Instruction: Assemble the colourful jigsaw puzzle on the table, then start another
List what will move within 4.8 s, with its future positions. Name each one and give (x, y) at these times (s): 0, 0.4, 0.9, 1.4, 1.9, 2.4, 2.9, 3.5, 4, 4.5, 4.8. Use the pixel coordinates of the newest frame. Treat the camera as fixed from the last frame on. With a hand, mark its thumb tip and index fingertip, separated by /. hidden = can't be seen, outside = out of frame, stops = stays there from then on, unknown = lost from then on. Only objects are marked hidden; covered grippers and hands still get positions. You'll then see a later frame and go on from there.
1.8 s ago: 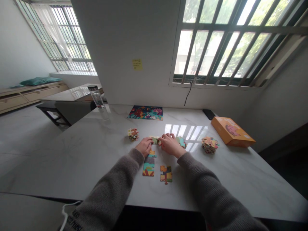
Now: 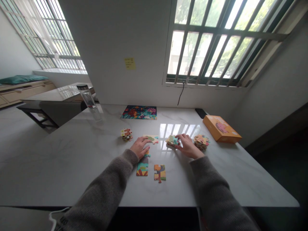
green and teal puzzle piece: (174, 140) (161, 139) (154, 143) (155, 146) (157, 143) (160, 146) (157, 146) (153, 147) stops
orange puzzle piece with brown tree: (160, 173) (160, 173) (160, 173) (160, 173) (160, 173) (160, 173) (160, 173) (160, 173) (160, 173) (162, 171) (179, 161)
left hand: (148, 147)/(151, 142) (150, 140)/(150, 139) (151, 140)/(151, 139) (152, 142)/(153, 140) (154, 151)/(154, 137) (154, 150)/(156, 138) (152, 146)/(154, 138) (152, 141)/(150, 141) stops
right hand: (177, 145)/(176, 139) (163, 146)/(163, 136) (158, 150)/(157, 142) (158, 151)/(157, 140) (159, 149)/(161, 136) (160, 145)/(158, 138) (161, 143)/(164, 146) (158, 148)/(158, 141) (163, 148)/(161, 139) (165, 179)/(159, 167) (181, 163)/(177, 159)

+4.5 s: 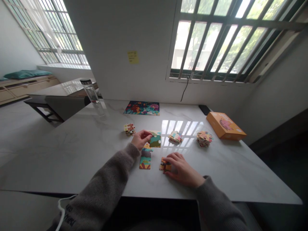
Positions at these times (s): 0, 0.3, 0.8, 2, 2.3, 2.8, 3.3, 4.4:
green and teal puzzle piece: (155, 141) (156, 142) (156, 144) (155, 163) stops
orange puzzle piece with brown tree: (165, 165) (181, 156) hidden (183, 156) stops
pink and teal striped puzzle piece: (176, 136) (176, 136) (176, 136) (176, 136) (176, 136) (176, 136) (177, 135) (162, 142)
left hand: (154, 136)/(151, 135) (154, 137)/(152, 136) (155, 138)/(153, 138) (147, 167)/(151, 162) (146, 167)/(151, 163) (146, 167)/(151, 164) (146, 165)/(151, 162) (160, 151)/(160, 134)
right hand: (168, 172)/(162, 161) (184, 158)/(179, 154) (159, 150)/(156, 142) (160, 168)/(157, 164) (159, 169)/(156, 165) (180, 139)/(178, 136) (178, 139)/(177, 135) (167, 143)/(166, 134)

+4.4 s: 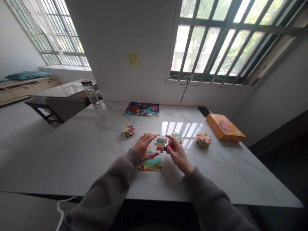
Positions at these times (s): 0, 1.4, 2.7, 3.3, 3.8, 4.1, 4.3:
pink and teal striped puzzle piece: (161, 144) (161, 146) (157, 152) (167, 152) stops
green and yellow puzzle piece: (176, 137) (176, 137) (176, 137) (176, 137) (175, 138) (175, 138) (162, 145)
left hand: (159, 153)/(159, 135) (156, 153)/(161, 139) (155, 148)/(156, 147) (153, 144)/(155, 144) (154, 145)/(155, 144) (154, 145)/(156, 144) (154, 143)/(155, 139)
right hand: (166, 145)/(165, 136) (162, 147)/(163, 142) (161, 149)/(160, 141) (172, 147)/(169, 146) (177, 141)/(176, 137) (176, 143)/(175, 136) (167, 150)/(164, 141)

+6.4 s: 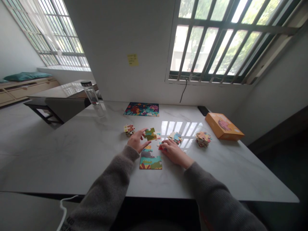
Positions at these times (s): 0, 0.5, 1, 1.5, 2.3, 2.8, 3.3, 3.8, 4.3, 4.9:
pink and teal striped puzzle piece: (162, 146) (162, 146) (162, 146) (163, 146) (165, 140) (163, 136) stops
green and yellow puzzle piece: (150, 134) (151, 136) (152, 137) (153, 141) (156, 151) (156, 151) (156, 151) (156, 151) (155, 150) (153, 149)
cream puzzle piece with green bush: (152, 134) (152, 134) (152, 134) (152, 134) (152, 134) (157, 133) (158, 132) (157, 133) (151, 135) (151, 135)
left hand: (150, 141)/(147, 129) (150, 143)/(148, 131) (150, 143)/(148, 132) (151, 148)/(151, 137) (154, 140)/(156, 136) (156, 138)/(159, 134) (157, 140)/(159, 136) (157, 140)/(160, 136) (152, 136)/(157, 133) (149, 144)/(151, 144)
right hand: (163, 150)/(160, 149) (173, 141)/(168, 138) (175, 139)/(171, 137) (165, 151)/(162, 145) (168, 142)/(165, 135) (166, 139)/(162, 136) (167, 140)/(160, 136) (165, 142)/(160, 138) (156, 154)/(154, 143) (156, 153)/(155, 146)

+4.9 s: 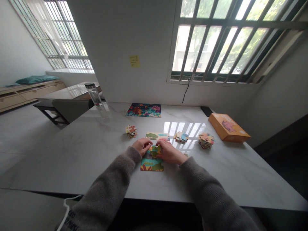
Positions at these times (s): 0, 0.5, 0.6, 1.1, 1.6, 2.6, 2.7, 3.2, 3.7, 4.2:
green and yellow puzzle piece: (154, 151) (155, 145) (157, 143) (155, 146) (158, 143) (158, 149) (159, 149) (166, 163) (168, 165) (168, 164)
left hand: (151, 145)/(153, 146) (154, 142)/(156, 138) (154, 142)/(155, 137) (153, 140)/(152, 138) (154, 142)/(155, 137) (157, 148)/(152, 148) (157, 147)/(153, 148) (156, 157)/(159, 157) (160, 172)/(164, 166) (161, 175)/(165, 168)
right hand: (157, 155)/(157, 147) (159, 142)/(161, 142) (160, 141)/(163, 141) (157, 146)/(157, 141) (160, 142)/(163, 141) (160, 156)/(158, 143) (160, 156)/(159, 143) (169, 168)/(164, 158) (172, 171)/(165, 164) (171, 171)/(164, 165)

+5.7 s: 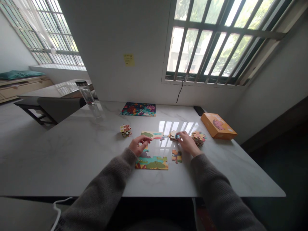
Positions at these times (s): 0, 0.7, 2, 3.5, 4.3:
blue and cream puzzle piece: (176, 135) (154, 138) (150, 140) (168, 138) (164, 137)
small stack of puzzle pieces: (174, 138) (174, 138) (170, 127) stops
left hand: (149, 141)/(152, 141) (151, 139)/(151, 136) (151, 139)/(149, 136) (157, 144)/(160, 137) (156, 147)/(157, 138)
right hand: (179, 138)/(176, 135) (157, 145)/(156, 137) (172, 129)/(171, 127) (170, 140)/(169, 136) (166, 140)/(164, 136)

